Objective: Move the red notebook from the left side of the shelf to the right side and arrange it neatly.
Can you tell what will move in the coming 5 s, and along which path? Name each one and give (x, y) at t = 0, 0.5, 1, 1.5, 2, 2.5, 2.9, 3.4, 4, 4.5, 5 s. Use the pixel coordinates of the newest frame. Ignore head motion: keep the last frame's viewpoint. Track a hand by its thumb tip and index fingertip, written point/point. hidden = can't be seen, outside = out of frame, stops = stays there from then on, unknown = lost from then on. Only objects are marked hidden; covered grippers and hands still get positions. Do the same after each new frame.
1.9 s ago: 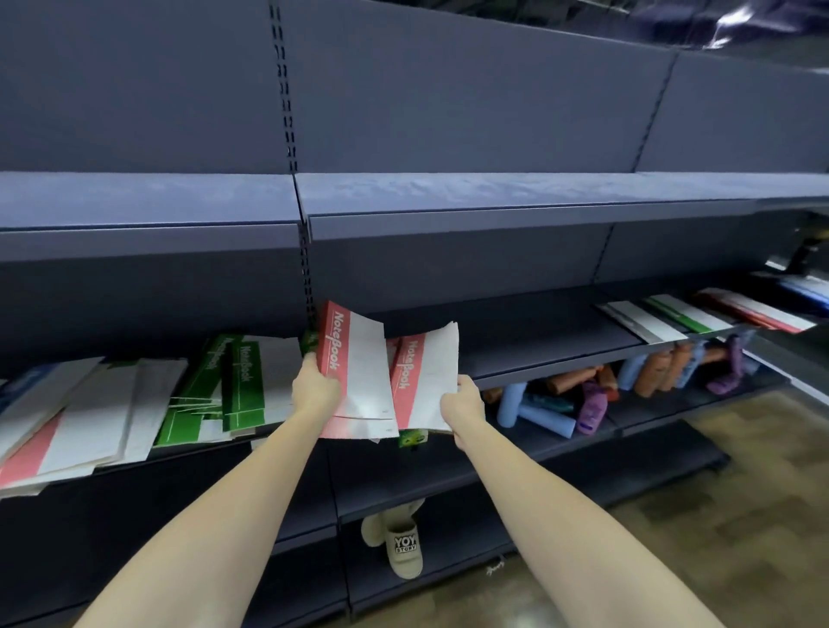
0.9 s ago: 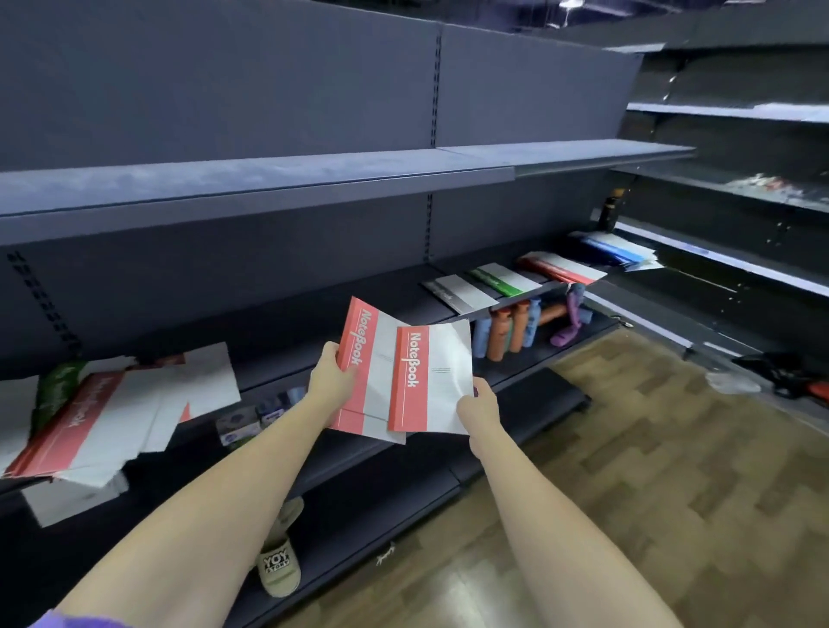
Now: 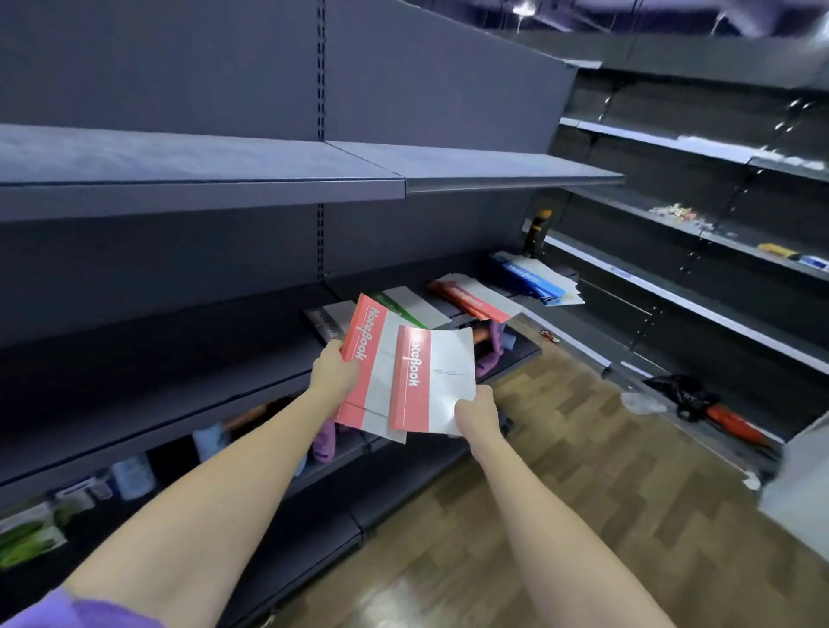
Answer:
red and white notebook: (433, 379) (475, 328) (492, 300) (490, 293) (503, 286) hidden hidden hidden hidden hidden hidden
red and white notebook: (372, 363) (429, 310) (453, 289) (450, 293) (457, 288) (485, 289) (488, 294) (504, 282) hidden hidden hidden
red and white notebook: (368, 423) (423, 354) (450, 330) (448, 335) (453, 330) (442, 300) (443, 303) (469, 297) (484, 295) stops
left hand: (354, 359)/(353, 356) (416, 302)/(415, 301) (442, 285)/(440, 285) (433, 292)/(428, 288) (442, 293)/(434, 288) (448, 290)/(438, 287) (438, 297)/(435, 294) (463, 290)/(461, 287) (467, 292)/(463, 289) (440, 323)/(432, 318) (298, 429)/(273, 410)
right hand: (462, 408)/(466, 396) (501, 344)/(503, 338) (510, 308)/(514, 299) (504, 299)/(498, 295) (483, 287)/(480, 296) (503, 291)/(503, 285) (507, 302)/(501, 300) (495, 302)/(493, 297) (512, 302)/(502, 297) (472, 315)/(463, 305) (341, 418)/(329, 396)

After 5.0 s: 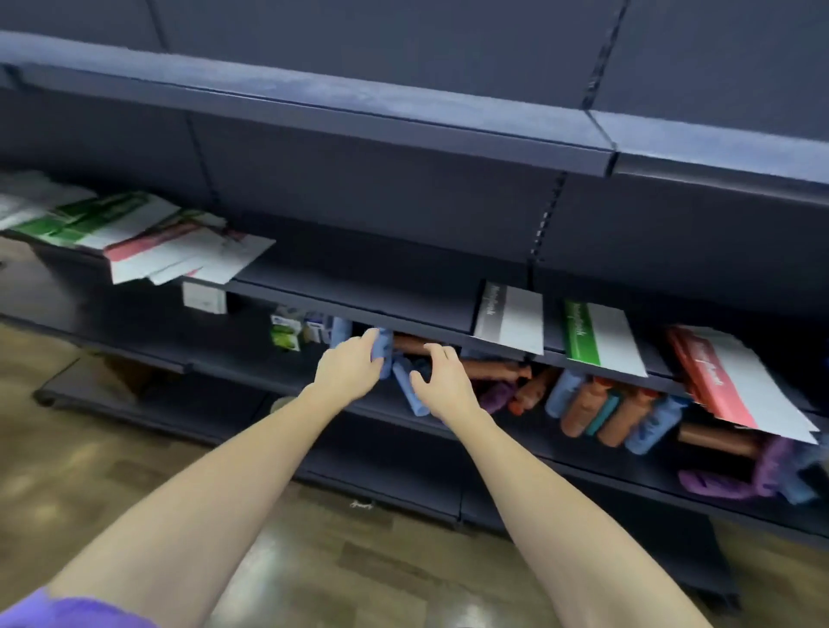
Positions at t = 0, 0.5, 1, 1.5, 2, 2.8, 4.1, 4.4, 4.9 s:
red and white notebook: (155, 249) (155, 249) (155, 249) (155, 249) (148, 235) (141, 244) (264, 302) (338, 342) (450, 388)
red and white notebook: hidden hidden hidden hidden hidden hidden (215, 270) (279, 301) (391, 331)
left hand: (378, 354)/(375, 330) (216, 337)/(206, 316) (135, 270)/(132, 253) (132, 281)/(150, 250) (130, 259)/(137, 260) (86, 247)/(107, 244) (205, 262)/(214, 255) (266, 289)/(267, 284) (382, 316)/(377, 309)
right hand: (416, 372)/(424, 350) (252, 342)/(264, 320) (182, 267)/(187, 254) (182, 262)/(184, 253) (166, 252)/(174, 249) (156, 263)/(183, 266) (279, 343)/(293, 322) (355, 384)/(367, 369) (472, 437)/(488, 425)

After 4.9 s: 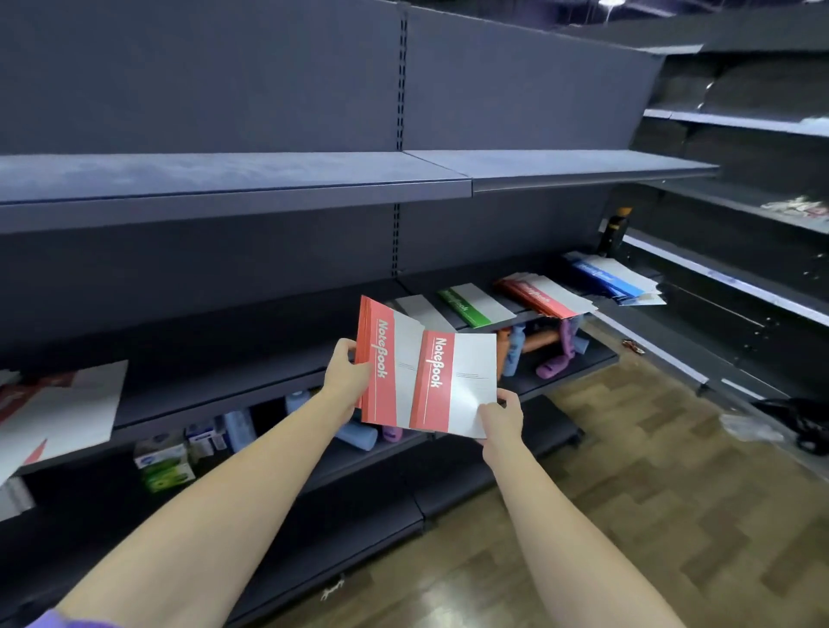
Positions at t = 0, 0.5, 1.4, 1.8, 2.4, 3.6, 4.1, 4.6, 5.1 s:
red and white notebook: (453, 382) (503, 337) (564, 296) (570, 296) (591, 281) (591, 281) hidden hidden hidden
red and white notebook: (391, 365) (451, 323) (517, 291) (529, 292) (543, 290) (539, 295) (560, 299) hidden hidden
red and white notebook: hidden hidden hidden hidden (593, 241) (584, 249) (589, 267) (622, 265) (626, 267)
left hand: (375, 357)/(367, 354) (444, 311)/(439, 307) (499, 279)/(497, 271) (510, 283)/(507, 275) (529, 278)/(518, 276) (517, 282)/(510, 279) (509, 288)/(503, 283) (531, 298)/(524, 285) (521, 305)/(517, 299)
right hand: (487, 406)/(490, 392) (534, 360)/(533, 343) (590, 305)/(592, 292) (589, 302)/(584, 293) (560, 292)/(562, 294) (561, 297)/(559, 288) (577, 301)/(570, 300) (576, 297)/(567, 292) (570, 300)/(562, 298)

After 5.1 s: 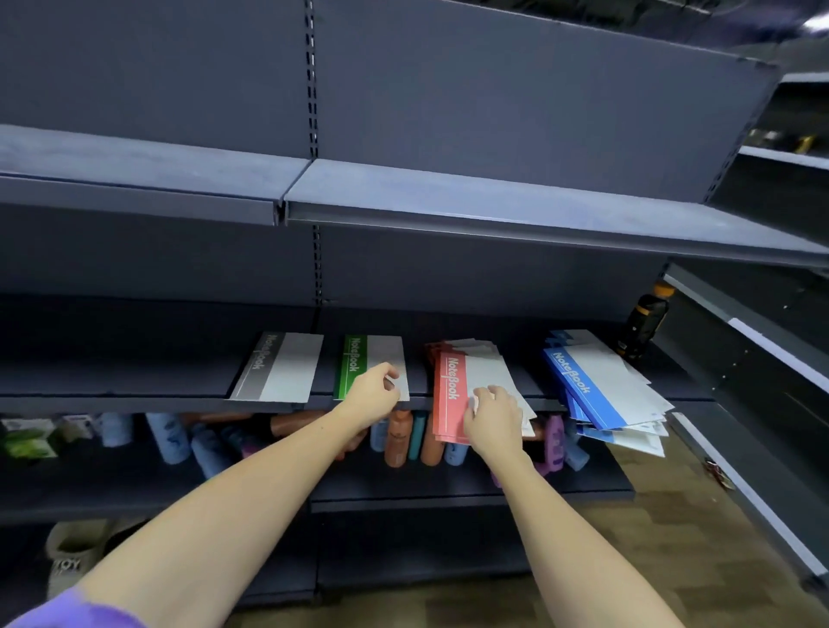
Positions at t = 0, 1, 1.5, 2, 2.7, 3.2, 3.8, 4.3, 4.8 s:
red and white notebook: hidden outside outside outside outside outside outside outside (133, 604)
red and white notebook: hidden outside outside outside outside outside outside outside (78, 529)
left hand: (387, 390)/(395, 379) outside outside outside outside outside outside outside (49, 502)/(60, 500)
right hand: (477, 404)/(477, 396) outside outside outside outside outside outside outside outside

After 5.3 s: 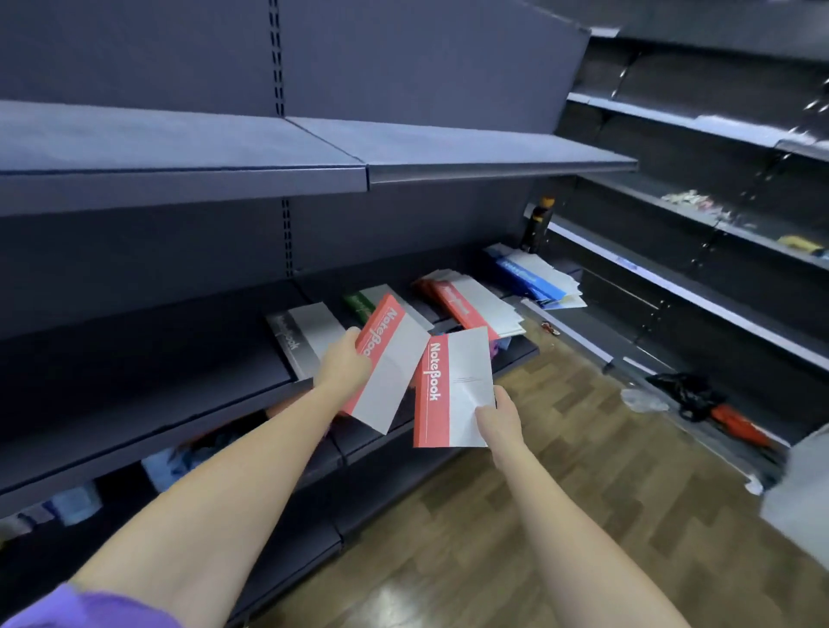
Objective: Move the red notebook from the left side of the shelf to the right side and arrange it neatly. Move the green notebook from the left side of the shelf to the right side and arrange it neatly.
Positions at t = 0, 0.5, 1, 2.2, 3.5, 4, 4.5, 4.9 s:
red and white notebook: (453, 388) (488, 324) (478, 312) hidden hidden hidden hidden hidden
red and white notebook: (386, 363) (422, 308) (438, 299) (485, 297) hidden hidden hidden hidden
left hand: (360, 353)/(368, 348) (406, 293)/(407, 295) (420, 289)/(427, 284) (449, 309)/(434, 301) outside outside outside outside
right hand: (483, 412)/(473, 398) (516, 337)/(518, 320) (505, 305)/(507, 304) (493, 301)/(484, 289) outside outside outside outside

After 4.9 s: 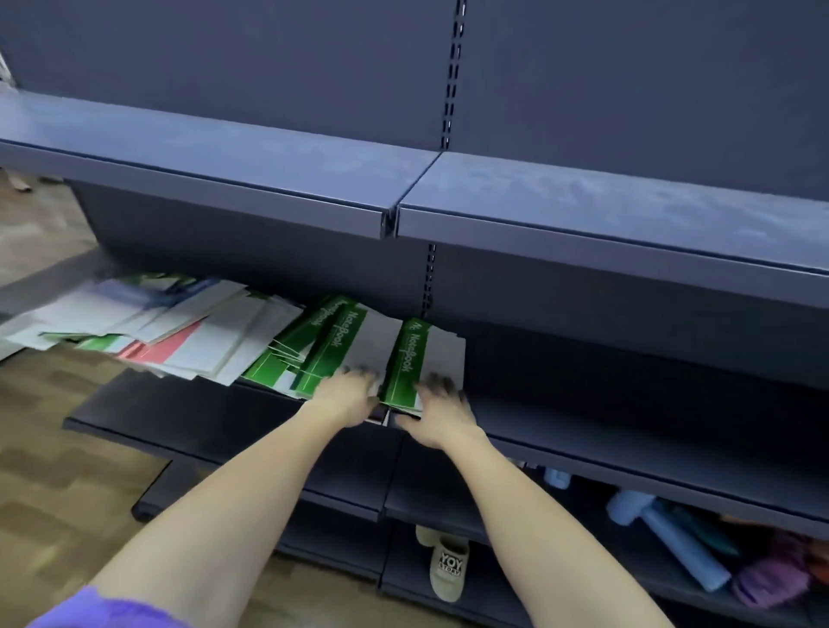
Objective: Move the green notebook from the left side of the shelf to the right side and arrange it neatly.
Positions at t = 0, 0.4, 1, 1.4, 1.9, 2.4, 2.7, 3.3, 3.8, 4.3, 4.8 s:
stack of green and white notebooks: (425, 364) (455, 367) (462, 383) (439, 374) (425, 372) (418, 375) (419, 379) (451, 404) (440, 422) (542, 467) (759, 608)
green and white notebook: (350, 347) (352, 346) (377, 353) (355, 347) (345, 344) (343, 341) (343, 345) (354, 354) (354, 359) (353, 366) (353, 366)
left hand: (375, 399)/(377, 371) (379, 394)/(392, 367) (380, 398)/(401, 376) (376, 411)/(391, 366) (368, 403)/(369, 387) (357, 410)/(367, 376) (342, 402)/(364, 379) (338, 408)/(364, 381) (360, 423)/(383, 398) (449, 456)/(442, 451) (705, 590)/(679, 563)
right hand: (397, 416)/(415, 379) (415, 395)/(449, 379) (420, 402)/(449, 396) (425, 387)/(435, 386) (420, 386)/(463, 382) (420, 394)/(459, 394) (416, 393)/(445, 398) (457, 424)/(485, 428) (439, 447)/(456, 446) (554, 500)/(568, 479) outside

